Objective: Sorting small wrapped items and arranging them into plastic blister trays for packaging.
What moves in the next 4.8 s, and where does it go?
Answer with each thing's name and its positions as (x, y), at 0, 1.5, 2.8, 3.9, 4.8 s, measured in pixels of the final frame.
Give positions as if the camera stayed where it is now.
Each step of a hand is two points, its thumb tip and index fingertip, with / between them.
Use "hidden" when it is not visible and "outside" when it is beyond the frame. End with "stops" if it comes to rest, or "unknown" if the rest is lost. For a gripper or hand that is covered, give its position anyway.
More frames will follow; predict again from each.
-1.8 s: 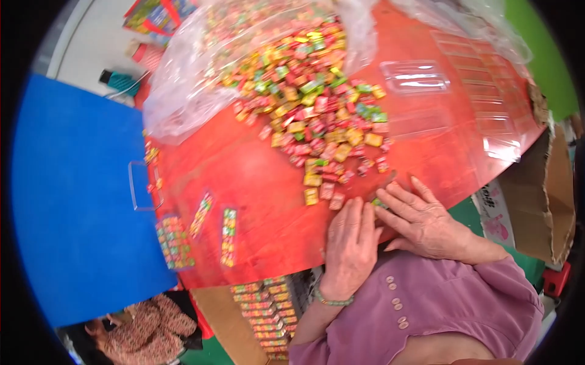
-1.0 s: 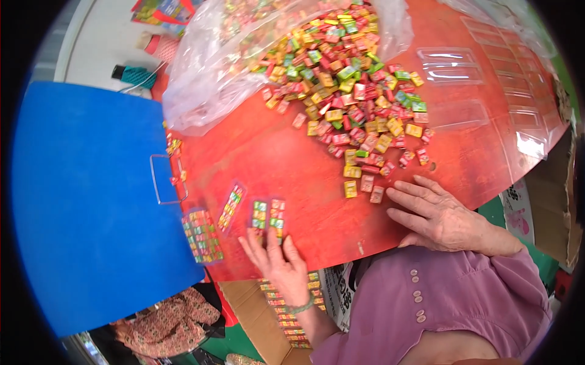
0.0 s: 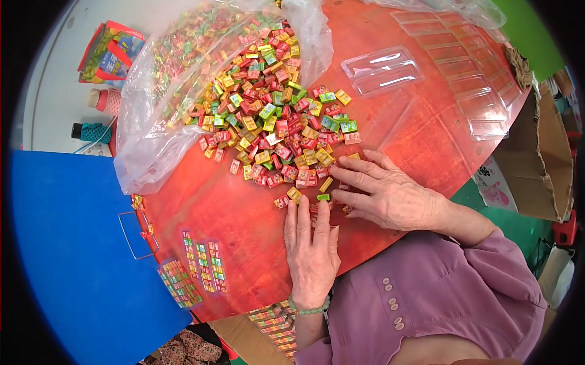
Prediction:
yellow wrapped candy: hidden (303, 215) (309, 219) (323, 239) (340, 233)
green wrapped candy: (324, 197) (333, 190) stops
left hand: (335, 227)/(320, 200) (310, 237)/(301, 212) (310, 237)/(301, 208) (321, 257)/(311, 239) (332, 245)/(324, 233)
right hand: (353, 217)/(337, 197) (369, 243)/(357, 224) (335, 251)/(330, 230) (351, 249)/(341, 234) (356, 248)/(351, 221)

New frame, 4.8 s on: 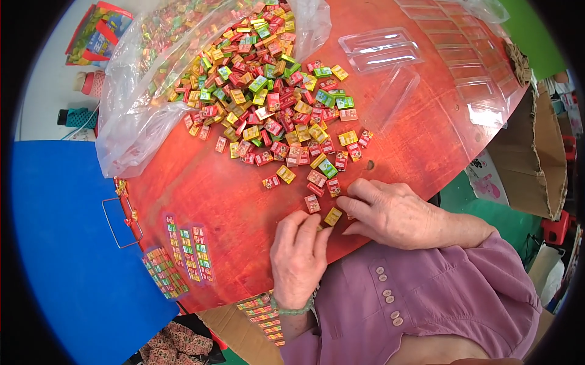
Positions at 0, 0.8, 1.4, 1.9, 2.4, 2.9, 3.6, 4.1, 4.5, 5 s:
yellow wrapped candy: (333, 216) (346, 215) (341, 208) (346, 211) (351, 195) (342, 198) (358, 220) (352, 218) (349, 211) (341, 209)
pink wrapped candy: (312, 203) (315, 211) (328, 219) (329, 211) (328, 210) (326, 210) (337, 244) (341, 239) (335, 228) (326, 226)
red wrapped candy: (334, 187) (334, 187) (334, 187) (334, 187) (334, 187) (332, 202) (350, 235) (346, 229) (341, 219) (333, 217)
left hand: (324, 229)/(316, 216) (317, 224)/(306, 209) (329, 228)/(315, 212) (331, 218)/(319, 203) (331, 218)/(321, 202) (326, 213)/(314, 198) (343, 251)/(330, 237) (352, 236)/(331, 227) (340, 228)/(328, 214) (335, 230)/(318, 212)
right hand: (350, 232)/(345, 204) (357, 219)/(349, 204) (354, 223)/(346, 197) (358, 228)/(350, 205) (356, 212)/(355, 190) (349, 208)/(352, 190) (368, 229)/(359, 212) (371, 227)/(352, 207) (369, 219)/(355, 201) (356, 217)/(345, 200)

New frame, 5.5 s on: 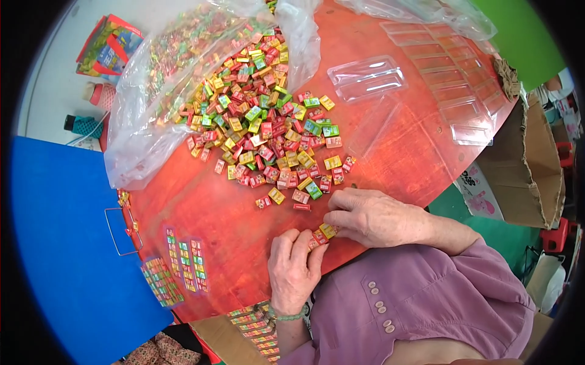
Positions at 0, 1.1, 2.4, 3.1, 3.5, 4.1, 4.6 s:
clear plastic blister tray: (375, 126) (375, 126) (375, 126) (375, 126) (374, 119) (379, 134) (391, 155)
yellow wrapped candy: (327, 230) (330, 227) (354, 195) (365, 129) (367, 127) (374, 141) (387, 160)
red wrapped candy: (320, 236) (322, 234) hidden (361, 137) (362, 136) (367, 148) (379, 164)
green wrapped candy: (314, 190) (338, 197) hidden hidden hidden (390, 116) (410, 141)
left hand: (321, 246)/(309, 232) (323, 244)/(310, 227) (350, 205)/(342, 188) (372, 143)/(355, 128) (374, 153)/(353, 132) (376, 181)/(359, 147) (385, 209)/(365, 163)
right hand: (339, 238)/(329, 221) (342, 211)/(331, 193) (380, 194)/(371, 178) (384, 126)/(369, 112) (386, 123)/(380, 106) (404, 151)/(395, 129) (416, 176)/(412, 151)

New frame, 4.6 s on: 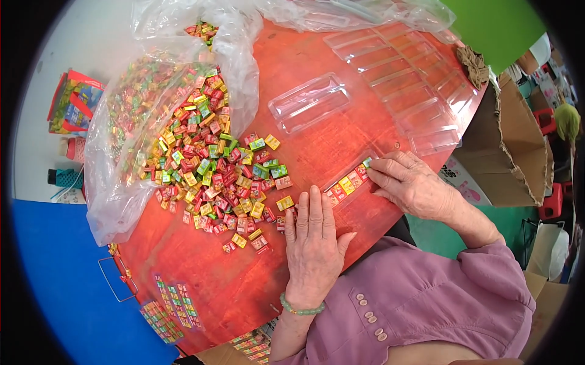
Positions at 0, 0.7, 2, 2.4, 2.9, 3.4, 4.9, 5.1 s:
clear plastic blister tray: (346, 184) (349, 209) (202, 302) stops
green wrapped candy: (367, 163) (369, 189) hidden hidden hidden hidden hidden hidden
yellow wrapped candy: hidden hidden (264, 234) (264, 234) (264, 234) (264, 234) (279, 229) (282, 234)
yellow wrapped candy: (285, 203) (285, 203) (285, 203) (292, 208) (293, 207) (293, 207) (307, 218) (308, 217)
left hand: (351, 234)/(322, 194) (348, 231)/(336, 202) (250, 286)/(226, 273) (296, 257)/(283, 236) (289, 263)/(279, 251) (269, 262)/(255, 252) (288, 244)/(272, 221) (290, 255)/(279, 231)
right hand: (380, 196)/(371, 172) (383, 215)/(374, 196) (307, 241)/(296, 229) (313, 227)/(301, 209) (325, 238)/(315, 221) (316, 221)/(304, 202) (313, 225)/(311, 213) (315, 226)/(308, 211)

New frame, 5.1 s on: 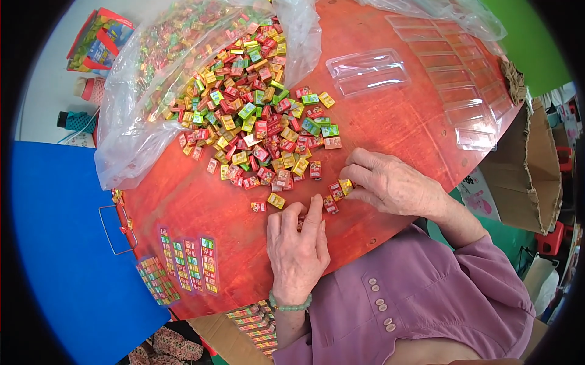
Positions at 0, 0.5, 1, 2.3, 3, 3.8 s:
yellow wrapped candy: (316, 200) (318, 214) (321, 213) (337, 216) (335, 222) (333, 220)
yellow wrapped candy: (346, 186) (355, 197) (349, 201) (352, 202) hidden hidden
left hand: (318, 224)/(314, 196) (303, 235)/(295, 210) (319, 229)/(314, 204) (333, 233)/(320, 211) (321, 237)/(313, 215) (327, 241)/(303, 229)
right hand: (351, 197)/(348, 179) (359, 210)/(355, 190) (354, 215)/(345, 192) (355, 216)/(339, 196) (347, 231)/(335, 208) (343, 229)/(338, 211)

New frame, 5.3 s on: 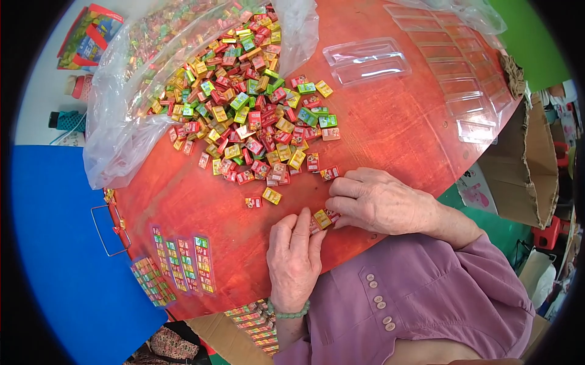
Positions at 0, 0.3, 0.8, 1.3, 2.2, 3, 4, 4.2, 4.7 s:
yellow wrapped candy: (322, 219) (324, 221) (323, 219) (323, 219) (323, 219) (323, 219) (324, 217) (337, 192) hidden
yellow wrapped candy: hidden hidden (342, 207) (342, 207) (342, 207) (342, 207) (338, 206) (354, 181) (366, 70)
red wrapped candy: (332, 214) (334, 216) (333, 213) (333, 213) (333, 213) (333, 213) (330, 212) (344, 186) (356, 73)
right hand: (341, 227)/(341, 210) (344, 228)/(336, 204) (346, 182)/(339, 169) (358, 169)/(359, 151) (362, 191)/(356, 176) (374, 210)/(354, 184) (348, 218)/(342, 197) (362, 192)/(358, 169) (370, 81)/(373, 64)

